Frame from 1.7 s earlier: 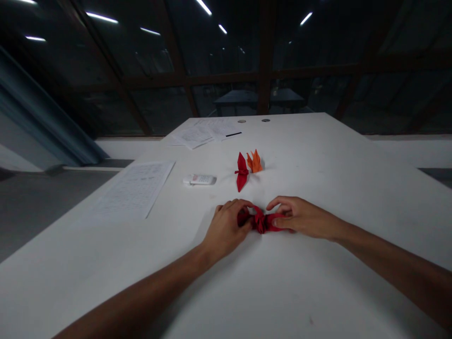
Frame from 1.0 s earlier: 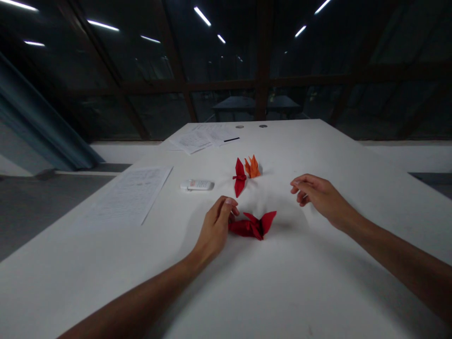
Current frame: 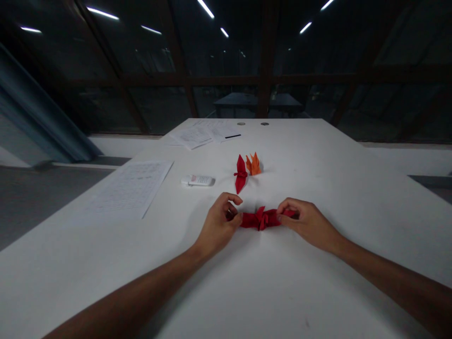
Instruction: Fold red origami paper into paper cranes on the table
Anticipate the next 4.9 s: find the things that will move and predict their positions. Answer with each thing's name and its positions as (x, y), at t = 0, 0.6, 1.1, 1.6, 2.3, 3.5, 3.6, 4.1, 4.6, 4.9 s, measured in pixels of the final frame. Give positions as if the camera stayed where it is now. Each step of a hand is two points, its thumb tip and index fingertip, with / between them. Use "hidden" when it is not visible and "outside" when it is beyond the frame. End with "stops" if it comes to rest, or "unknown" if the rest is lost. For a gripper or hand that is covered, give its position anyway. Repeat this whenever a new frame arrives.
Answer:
red paper crane: (262, 219) (261, 216) (261, 216) (259, 217) (259, 216) (260, 218) (261, 218) (261, 218) (280, 198) (284, 190)
left hand: (242, 215)/(241, 204) (243, 207)/(240, 202) (245, 211)/(247, 199) (245, 210)/(243, 197) (244, 212)/(245, 201) (241, 203)/(238, 202) (240, 202)/(238, 202) (237, 199)/(236, 201) (230, 194)/(233, 201) (234, 197)/(232, 196)
right hand: (280, 217)/(279, 217) (281, 207)/(279, 204) (275, 215)/(271, 214) (274, 217)/(272, 216) (275, 213)/(270, 206) (281, 201)/(279, 204) (284, 198)/(281, 202) (282, 200)/(281, 204) (295, 187)/(295, 186) (303, 181)/(302, 183)

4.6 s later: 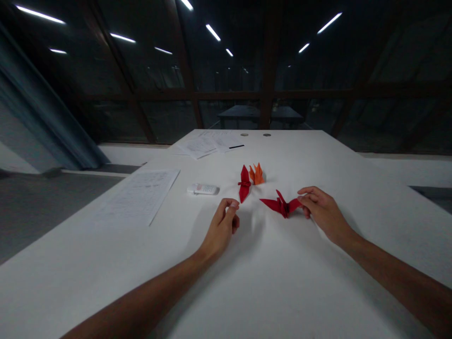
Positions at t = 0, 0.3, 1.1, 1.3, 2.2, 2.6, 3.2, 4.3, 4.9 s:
red paper crane: (284, 207) (288, 200) (292, 200) (296, 202) stops
red paper crane: (244, 185) (244, 185) (243, 183) (253, 200) (267, 227) (259, 232) (263, 238) (261, 234) (264, 241)
left hand: (236, 202)/(239, 209) (240, 205)/(237, 204) (239, 179)/(239, 180) (247, 192)/(246, 194) (255, 236)/(250, 211) (263, 242)/(256, 215) (260, 240)/(261, 221) (260, 238)/(259, 223) (263, 242)/(264, 237)
right hand: (298, 197)/(298, 195) (306, 190)/(305, 193) (313, 187)/(309, 190) (321, 185)/(318, 187) (274, 228)/(274, 233) (269, 237)/(267, 231) (276, 234)/(271, 225) (272, 231)/(268, 234) (268, 239)/(268, 235)

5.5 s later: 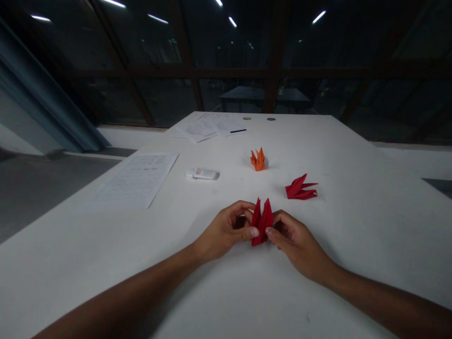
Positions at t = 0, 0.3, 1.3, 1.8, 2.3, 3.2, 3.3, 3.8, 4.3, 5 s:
red paper crane: (261, 223) (262, 225) (263, 222) (259, 221) (259, 219) (259, 219) (260, 219) (259, 234) (259, 240) (263, 238)
left hand: (262, 234)/(259, 214) (263, 240)/(263, 220) (264, 235)/(264, 216) (262, 230)/(256, 216) (262, 232)/(256, 209) (262, 228)/(261, 208) (262, 232)/(262, 208) (250, 210)/(254, 207) (255, 215)/(256, 198) (256, 223)/(261, 210)
right hand: (266, 228)/(267, 231) (266, 228)/(265, 228) (266, 227)/(265, 219) (266, 226)/(264, 222) (260, 240)/(264, 218) (268, 226)/(266, 222) (267, 228)/(267, 228) (269, 242)/(272, 248) (261, 239)/(264, 230) (265, 234)/(261, 224)

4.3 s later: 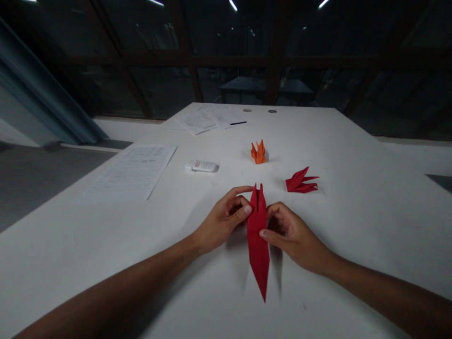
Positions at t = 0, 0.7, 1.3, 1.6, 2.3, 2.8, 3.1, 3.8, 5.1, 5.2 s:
red paper crane: (258, 233) (262, 230) (260, 232) (259, 225) (275, 217) (261, 225) (263, 218) (266, 216) (250, 196) (253, 197)
left hand: (254, 207)/(256, 191) (256, 215)/(261, 203) (253, 212)/(255, 197) (251, 205)/(247, 184) (268, 226)/(267, 233) (262, 232)/(263, 229) (262, 225)/(254, 222) (265, 221)/(256, 213) (254, 206)/(243, 180) (256, 208)/(245, 180)
right hand: (260, 231)/(263, 223) (264, 226)/(260, 217) (262, 230)/(260, 225) (265, 226)/(263, 222) (279, 205)/(281, 205) (264, 216)/(260, 218) (265, 215)/(264, 216) (269, 215)/(266, 217) (260, 236)/(268, 225) (260, 234)/(267, 231)

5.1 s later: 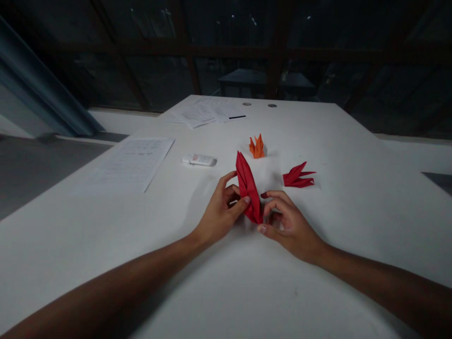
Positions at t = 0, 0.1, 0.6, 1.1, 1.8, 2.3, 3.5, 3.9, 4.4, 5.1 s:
red paper crane: (248, 189) (251, 190) (246, 184) (259, 183) (259, 179) (261, 179) (261, 208) (262, 208) (262, 208) (262, 220)
left hand: (251, 199)/(241, 173) (253, 201)/(243, 174) (247, 192)/(236, 172) (259, 207)/(247, 172) (260, 205)/(252, 187) (262, 211)/(258, 195) (255, 216)/(254, 179) (259, 215)/(258, 193) (256, 213)/(254, 183) (264, 212)/(260, 201)
right hand: (257, 228)/(264, 218) (256, 227)/(264, 224) (262, 217)/(265, 225) (264, 214)/(265, 214) (268, 208)/(271, 207) (267, 210)/(269, 208) (266, 212)/(265, 215) (266, 211)/(266, 215) (265, 214)/(268, 209) (265, 220)/(263, 218)

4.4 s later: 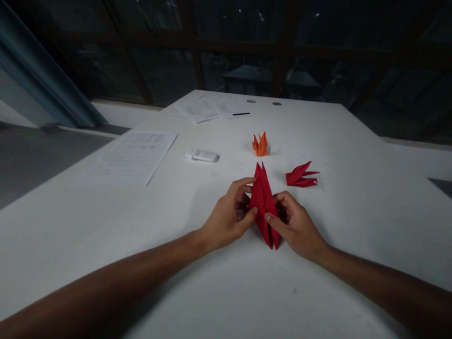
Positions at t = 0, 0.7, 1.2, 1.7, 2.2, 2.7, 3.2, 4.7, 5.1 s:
red paper crane: (263, 206) (262, 218) (255, 218) (259, 217) (262, 223) (264, 221) (260, 216) (257, 215) (260, 220)
left hand: (257, 211)/(256, 181) (265, 211)/(262, 199) (260, 204)/(258, 198) (258, 213)/(253, 186) (259, 215)/(257, 188) (260, 212)/(257, 193) (259, 201)/(252, 189) (249, 193)/(258, 183) (264, 217)/(260, 183)
right hand: (266, 213)/(269, 208) (265, 219)/(263, 216) (264, 218)/(262, 218) (266, 216)/(267, 208) (266, 223)/(260, 203) (269, 224)/(268, 212) (267, 210)/(272, 212) stops

